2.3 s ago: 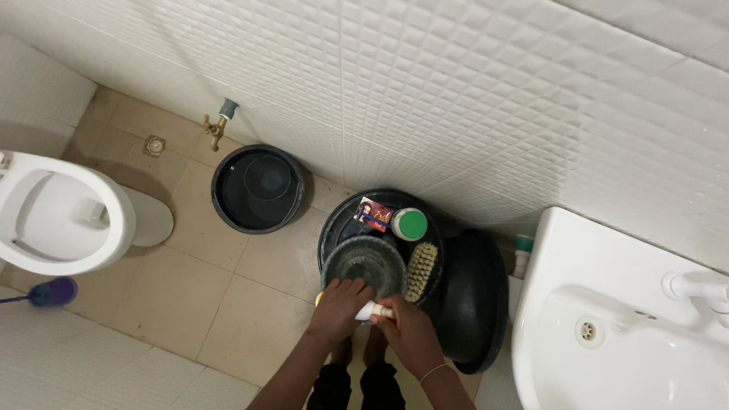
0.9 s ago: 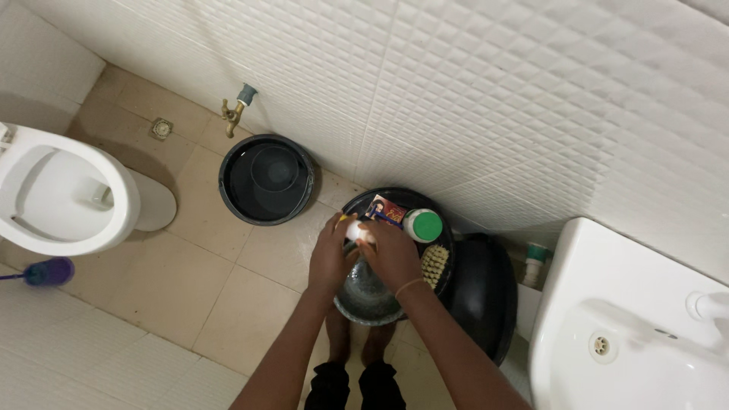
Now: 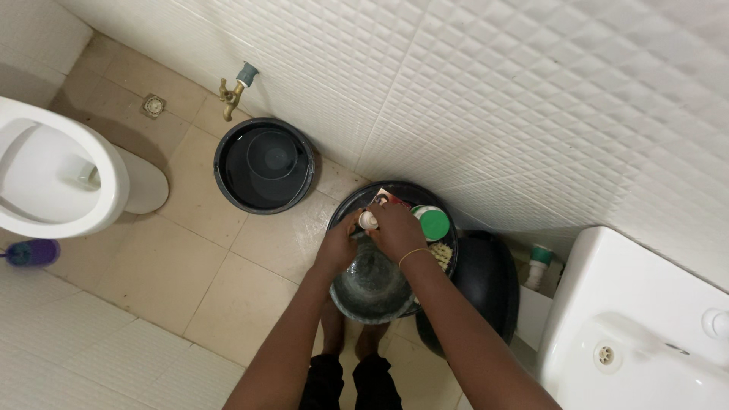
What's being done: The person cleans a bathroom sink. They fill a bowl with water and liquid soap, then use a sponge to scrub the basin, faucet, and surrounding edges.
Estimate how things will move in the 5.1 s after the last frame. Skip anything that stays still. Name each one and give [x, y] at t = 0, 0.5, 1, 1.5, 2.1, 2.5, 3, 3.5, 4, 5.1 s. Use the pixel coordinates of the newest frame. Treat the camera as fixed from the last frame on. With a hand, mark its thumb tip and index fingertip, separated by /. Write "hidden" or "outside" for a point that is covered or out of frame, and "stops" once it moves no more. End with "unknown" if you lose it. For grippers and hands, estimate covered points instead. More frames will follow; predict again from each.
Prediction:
grey plastic bowl: [371, 282] [371, 282] [372, 290] [361, 323] [288, 352] [177, 245] [121, 147] [124, 140] [142, 141] [123, 134]
brass tap handle: [224, 91] [224, 91] [224, 91] [224, 91] [224, 91] [224, 91] [201, 90] [186, 94] [183, 91] [177, 87]
left hand: [351, 240]/[360, 209] [346, 264]/[338, 241] [333, 278]/[325, 268] [322, 312]/[310, 301] [288, 337]/[281, 330] [238, 257]/[231, 254] [220, 182]/[209, 180] [222, 179]/[207, 175] [226, 179]/[219, 170] [216, 177]/[214, 168]
right hand: [368, 233]/[369, 211] [403, 260]/[420, 218] [415, 329]/[432, 300] [401, 317]/[419, 299] [364, 301]/[365, 278] [294, 173]/[307, 170] [247, 96]/[256, 97] [242, 103]/[243, 99] [261, 99]/[240, 105] [232, 106]/[249, 94]

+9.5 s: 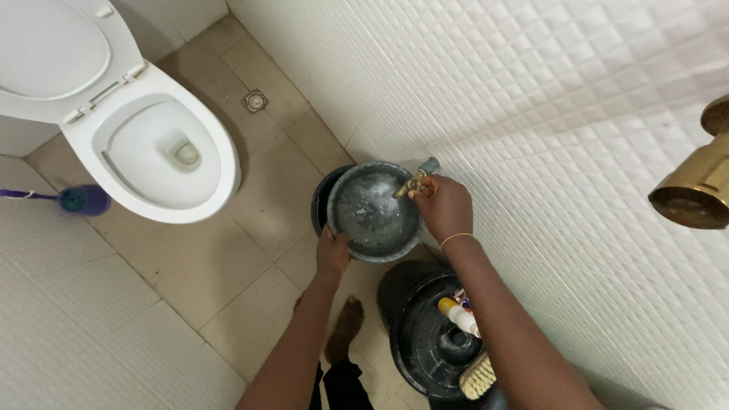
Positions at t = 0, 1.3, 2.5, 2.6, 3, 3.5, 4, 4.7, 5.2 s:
right hand: [411, 194]/[420, 188] [417, 193]/[426, 185] [416, 189]/[423, 178] [415, 188]/[423, 176] [416, 189]/[425, 179] [426, 186]/[422, 178] [428, 167]/[423, 167] [427, 182]/[426, 182] [427, 171]/[423, 174]

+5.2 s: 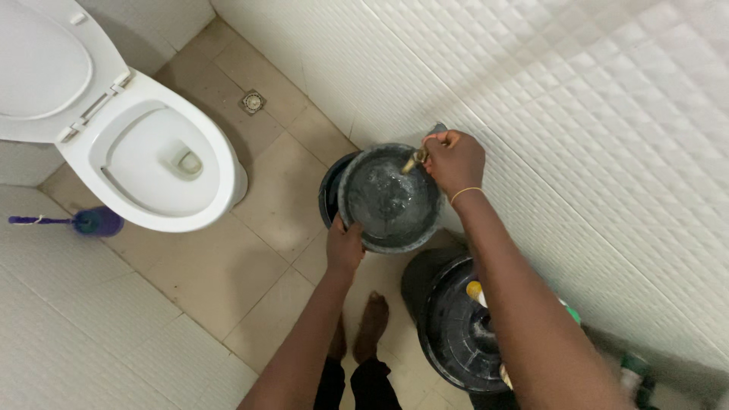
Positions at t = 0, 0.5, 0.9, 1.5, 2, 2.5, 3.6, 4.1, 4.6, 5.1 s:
grey plastic bowl: [391, 198] [392, 232] [409, 278] [476, 362] [498, 357] [520, 352] [641, 380] stops
white detergent jar: hidden [552, 301] [552, 301] [552, 301] [552, 301] [552, 301] [526, 405] outside [483, 399] [476, 377]
green jar lid: [573, 314] [573, 314] [573, 314] [573, 314] [573, 314] [573, 314] outside outside outside outside
brass tap handle: [425, 151] [453, 126] stops
left hand: [359, 224]/[349, 205] [359, 254]/[351, 235] [364, 293]/[359, 271] [422, 350]/[420, 320] [445, 335]/[444, 325] [457, 331]/[454, 311] outside/[593, 386] outside/[547, 392] outside/[524, 380] outside/[505, 353]
right hand: [425, 139]/[421, 144] [445, 228]/[442, 226] [459, 325]/[447, 323] [482, 400]/[491, 385] [501, 398]/[509, 388] [522, 386]/[528, 387] outside outside/[555, 402] outside/[560, 400] outside/[592, 407]

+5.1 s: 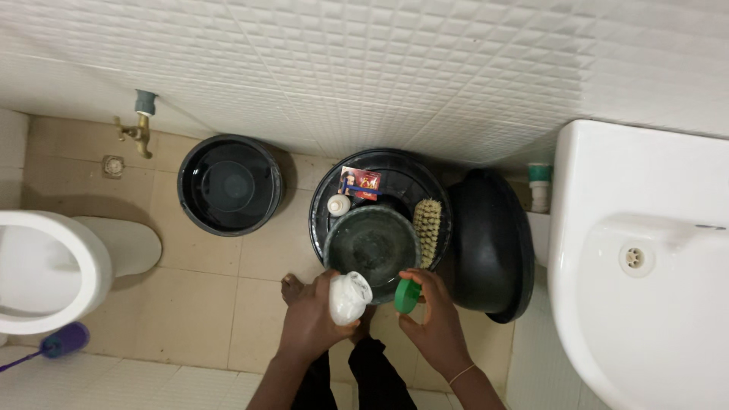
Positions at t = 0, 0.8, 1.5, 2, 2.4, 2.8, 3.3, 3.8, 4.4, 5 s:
white detergent jar: [349, 298] [359, 300] [361, 297] [352, 300] [363, 304] [364, 310] [369, 315] [368, 310] [382, 310] [416, 194]
green jar lid: [407, 295] [409, 293] [407, 294] [408, 290] [400, 290] [388, 306] [389, 312] [389, 310] [403, 306] [436, 203]
left hand: [356, 325]/[335, 273] [364, 325]/[347, 278] [371, 321]/[345, 269] [365, 325]/[337, 274] [373, 327]/[351, 278] [373, 331]/[363, 280] [375, 340]/[372, 283] [374, 336]/[377, 281] [392, 338]/[390, 280] [372, 297]/[353, 251]
right hand: [402, 316]/[404, 275] [397, 314]/[404, 271] [396, 313]/[406, 270] [397, 311]/[409, 267] [389, 311]/[401, 269] [373, 326]/[383, 283] [373, 323]/[400, 314] [371, 335]/[381, 282] [383, 313]/[394, 278] [416, 208]/[444, 178]

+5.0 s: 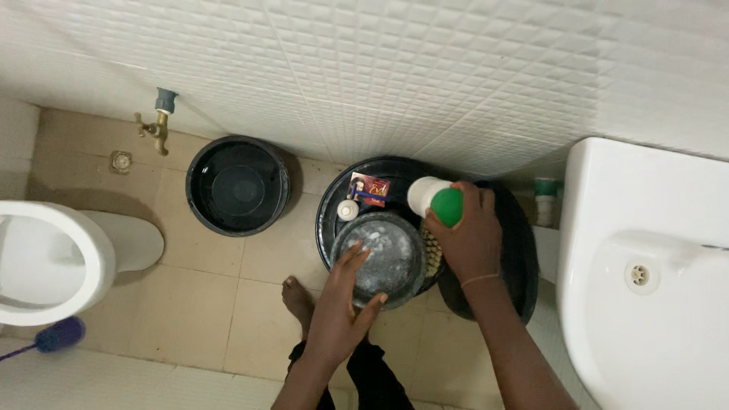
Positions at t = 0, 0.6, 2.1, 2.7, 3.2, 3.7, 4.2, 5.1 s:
white detergent jar: [427, 197] [404, 185] hidden hidden hidden hidden hidden [385, 289]
green jar lid: [448, 206] [416, 187] hidden hidden hidden hidden hidden [404, 284]
left hand: [385, 295]/[368, 248] [360, 312]/[346, 275] outside outside outside outside outside [220, 403]/[248, 360]
right hand: [430, 210]/[458, 181] [408, 200]/[419, 165] outside outside outside outside outside [305, 345]/[297, 316]

